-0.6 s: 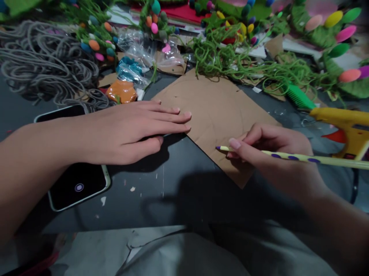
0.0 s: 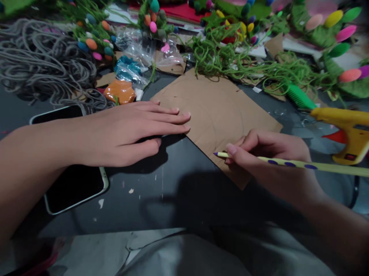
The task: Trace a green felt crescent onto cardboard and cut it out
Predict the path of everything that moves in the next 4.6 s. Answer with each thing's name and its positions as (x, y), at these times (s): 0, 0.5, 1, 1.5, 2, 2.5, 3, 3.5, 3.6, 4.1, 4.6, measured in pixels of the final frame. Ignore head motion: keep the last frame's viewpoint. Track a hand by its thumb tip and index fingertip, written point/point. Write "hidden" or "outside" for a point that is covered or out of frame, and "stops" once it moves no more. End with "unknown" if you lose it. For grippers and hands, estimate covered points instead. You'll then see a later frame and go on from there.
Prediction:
brown cardboard sheet: (219, 123) (219, 123) (219, 123) (217, 125) (199, 151) (182, 155) (182, 155) (182, 155) (182, 155) (182, 155) (187, 164)
yellow pencil with purple spots: (297, 164) (296, 165) (295, 165) (280, 158) (295, 158) (211, 125) (211, 127) (211, 125) (211, 125) (210, 117) (203, 100)
left hand: (162, 138)/(190, 128) (162, 141)/(190, 129) (161, 140)/(191, 129) (162, 144)/(192, 130) (156, 130)/(179, 116) (158, 176)/(179, 123) (160, 176)/(181, 122) (158, 179)/(181, 124) unknown
right hand: (222, 145)/(238, 159) (223, 146)/(237, 162) (221, 148)/(235, 163) (241, 145)/(240, 120) (211, 147)/(198, 156) (147, 154)/(176, 147) (154, 137)/(177, 148) (153, 138)/(176, 149) (152, 139)/(176, 150) (155, 117)/(178, 138) (141, 145)/(174, 141)

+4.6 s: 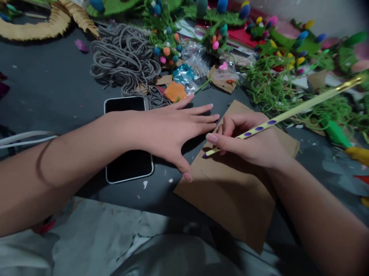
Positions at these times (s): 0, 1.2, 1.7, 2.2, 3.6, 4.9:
yellow pencil with purple spots: (277, 120) (271, 133) (271, 131) (269, 130) (281, 134) (273, 128)
right hand: (201, 144)/(226, 146) (202, 155)/(220, 166) (204, 157)/(223, 169) (203, 155)/(221, 168) (199, 146)/(225, 149) (199, 145)/(220, 150)

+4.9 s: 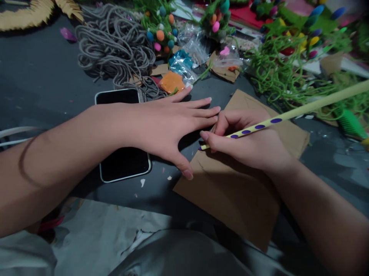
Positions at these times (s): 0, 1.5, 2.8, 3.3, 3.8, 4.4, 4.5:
brown cardboard sheet: (240, 167) (240, 167) (258, 141) stops
yellow pencil with purple spots: (284, 117) (285, 129) (314, 134) (297, 136) (290, 138) (324, 128) (328, 130)
left hand: (196, 172)/(222, 130) (197, 169)/(223, 127) (209, 170)/(232, 131) (208, 166)/(232, 129) (206, 166)/(231, 130) (206, 170)/(230, 129) (206, 170)/(231, 129)
right hand: (199, 140)/(221, 144) (201, 141)/(220, 150) (219, 151)/(246, 153) (217, 142)/(241, 154) (220, 143)/(241, 158) (219, 149)/(243, 159) (220, 147)/(243, 158)

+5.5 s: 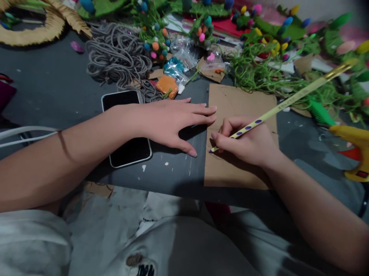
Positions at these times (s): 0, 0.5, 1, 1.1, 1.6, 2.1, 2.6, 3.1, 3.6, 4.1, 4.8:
brown cardboard sheet: (242, 132) (242, 132) (242, 132) (242, 132) (242, 132) (242, 132) (242, 132) (242, 132) (241, 146) (239, 142) (232, 127)
yellow pencil with purple spots: (273, 113) (273, 111) (280, 111) (280, 112) (281, 112) (280, 113) (281, 116) outside (336, 97) (319, 126) (318, 119)
right hand: (207, 137)/(225, 144) (206, 140)/(226, 145) (206, 132)/(226, 138) (205, 133)/(225, 140) (207, 132)/(225, 140) (208, 132)/(226, 141) (206, 134)/(225, 141) (295, 75)/(273, 96) (273, 84)/(256, 103) (243, 118)/(245, 125) (238, 110)/(250, 125)

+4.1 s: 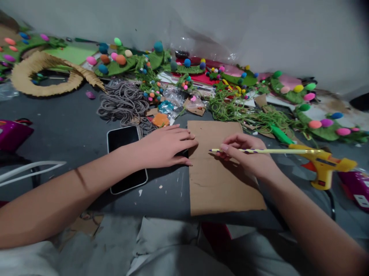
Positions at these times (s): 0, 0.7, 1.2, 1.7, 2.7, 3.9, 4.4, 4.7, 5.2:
brown cardboard sheet: (221, 163) (214, 151) (213, 152) (213, 152) (216, 153) (215, 150) (214, 150) (213, 153) (213, 154)
yellow pencil with purple spots: (266, 151) (266, 146) (263, 145) (261, 144) (288, 134) (292, 159) (287, 160) (296, 152) (280, 136)
left hand: (190, 163)/(195, 145) (195, 159)/(194, 141) (193, 158)/(197, 140) (193, 157)/(197, 140) (194, 157)/(193, 142) (195, 155)/(194, 138) (195, 155)/(194, 137) (193, 156)/(192, 139) (191, 157)/(194, 139)
right hand: (218, 146)/(222, 150) (215, 139)/(227, 149) (215, 141)/(225, 152) (214, 143)/(225, 154) (241, 120)/(246, 132) (237, 147)/(244, 158) (231, 151)/(241, 162) (239, 138)/(246, 145) (229, 135)/(238, 144)

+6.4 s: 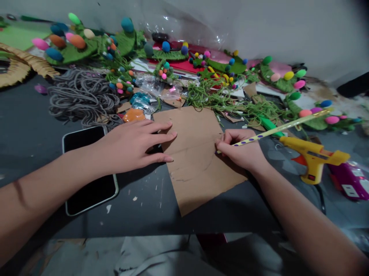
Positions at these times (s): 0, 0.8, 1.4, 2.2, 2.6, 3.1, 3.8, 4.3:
brown cardboard sheet: (197, 154) (193, 163) (190, 166) (190, 166) (186, 174) stops
yellow pencil with purple spots: (270, 133) (277, 133) (268, 133) (268, 134) (271, 127) (253, 113) (247, 112) (249, 108)
left hand: (171, 158)/(176, 138) (162, 165)/(173, 143) (162, 169)/(174, 141) (162, 170)/(174, 143) (155, 167)/(178, 149) (155, 170)/(177, 152) (157, 174)/(178, 144) (156, 174)/(177, 145)
right hand: (216, 141)/(228, 149) (213, 127)/(225, 137) (213, 142)/(223, 149) (210, 140)/(225, 150) (206, 119)/(218, 128) (197, 123)/(211, 130) (196, 121)/(206, 128) (200, 124)/(210, 130)

